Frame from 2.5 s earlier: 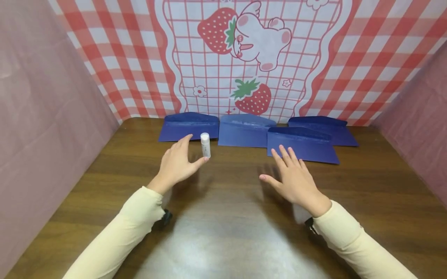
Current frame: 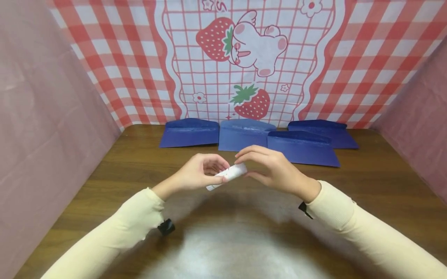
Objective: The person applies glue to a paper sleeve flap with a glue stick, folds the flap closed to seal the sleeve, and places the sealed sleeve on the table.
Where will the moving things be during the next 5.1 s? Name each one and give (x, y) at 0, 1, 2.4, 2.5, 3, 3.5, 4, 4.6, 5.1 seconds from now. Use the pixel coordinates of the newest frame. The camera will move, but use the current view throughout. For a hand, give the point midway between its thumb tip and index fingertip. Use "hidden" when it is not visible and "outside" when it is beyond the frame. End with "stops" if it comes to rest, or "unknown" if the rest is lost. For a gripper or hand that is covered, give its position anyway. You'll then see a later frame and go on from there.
white glue stick: (227, 176) (231, 180) (232, 184) (233, 183) (234, 179) (228, 173) (226, 170) (229, 171) (234, 180)
translucent glue stick cap: (242, 169) (247, 175) (249, 179) (249, 179) (251, 176) (287, 176) (313, 185) hidden hidden
left hand: (232, 174) (234, 180) (235, 184) (236, 184) (237, 180) (231, 175) (230, 172) (234, 172) (239, 177)
right hand: (244, 169) (248, 175) (249, 179) (249, 180) (250, 176) (287, 174) (315, 187) (274, 167) (242, 177)

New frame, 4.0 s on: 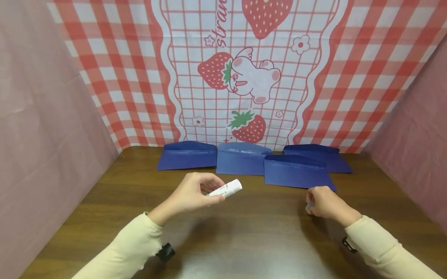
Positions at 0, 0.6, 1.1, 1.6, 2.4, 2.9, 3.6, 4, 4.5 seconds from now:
white glue stick: (225, 190) (228, 191) (233, 200) (242, 184) (241, 188) (241, 186) (240, 194) (242, 197) (244, 192)
left hand: (228, 192) (232, 192) (238, 198) (230, 182) (231, 183) (234, 186) (232, 196) (235, 198) (237, 193)
right hand: (312, 207) (271, 187) (241, 197) (250, 185) (245, 188) (247, 188) (245, 193) (247, 196) (248, 192)

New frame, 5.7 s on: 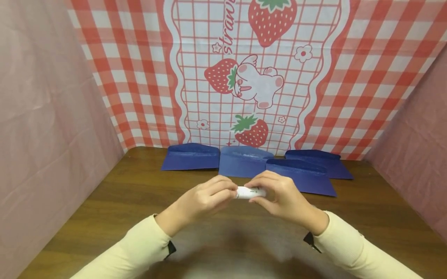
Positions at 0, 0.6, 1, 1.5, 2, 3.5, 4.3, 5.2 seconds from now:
white glue stick: (249, 193) (268, 183) (300, 177) (310, 181) (308, 180) (232, 197) (209, 203) (237, 205)
blue paper envelope: (301, 177) (301, 177) (301, 177) (301, 177) (300, 173) (238, 227) stops
left hand: (238, 194) (255, 177) (257, 163) (274, 157) (272, 160) (208, 203) (207, 207) (206, 207)
right hand: (251, 193) (273, 185) (301, 177) (313, 181) (311, 181) (233, 194) (210, 203) (239, 206)

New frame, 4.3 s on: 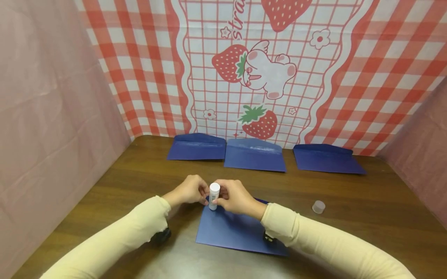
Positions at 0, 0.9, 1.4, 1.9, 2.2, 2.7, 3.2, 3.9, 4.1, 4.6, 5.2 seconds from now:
white glue stick: (214, 196) (243, 199) (269, 205) (243, 196) (212, 196) (230, 197) (267, 203) (281, 196) (287, 189) (292, 176) (268, 177)
blue paper envelope: (242, 228) (242, 226) (240, 226) (244, 226) (241, 227) (240, 226) (240, 225) (237, 224) (238, 222) (241, 222) (242, 210)
left hand: (212, 200) (211, 200) (212, 201) (212, 200) (210, 200) (211, 200) (211, 200) (211, 200) (210, 197) (227, 193) (225, 191)
right hand: (215, 196) (244, 201) (269, 205) (245, 196) (215, 196) (232, 197) (269, 203) (283, 195) (288, 186) (293, 169) (267, 171)

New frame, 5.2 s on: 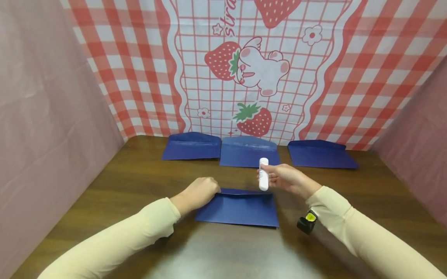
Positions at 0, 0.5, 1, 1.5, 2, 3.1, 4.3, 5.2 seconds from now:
white glue stick: (263, 174) (253, 192) (253, 191) (242, 187) (239, 191) (263, 195) (247, 192) (262, 193)
left hand: (221, 190) (221, 195) (233, 189) (230, 191) (228, 192) (234, 194) (223, 193) (217, 192)
right hand: (263, 168) (253, 188) (253, 188) (243, 182) (239, 188) (263, 193) (246, 189) (262, 190)

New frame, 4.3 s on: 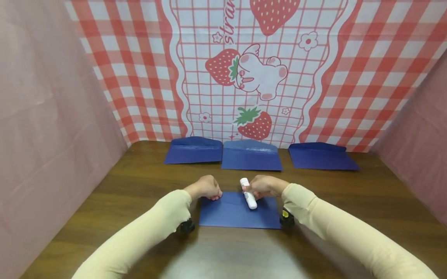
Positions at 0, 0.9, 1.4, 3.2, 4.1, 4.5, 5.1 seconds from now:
white glue stick: (248, 194) (263, 194) (279, 183) (283, 194) stops
blue paper envelope: (240, 210) (239, 211) (240, 210) (160, 188) stops
left hand: (224, 195) (219, 194) (222, 192) (146, 184) (156, 164) (187, 155) (194, 155)
right hand: (247, 191) (263, 192) (277, 178) (281, 187) (280, 188) (280, 189) (284, 188)

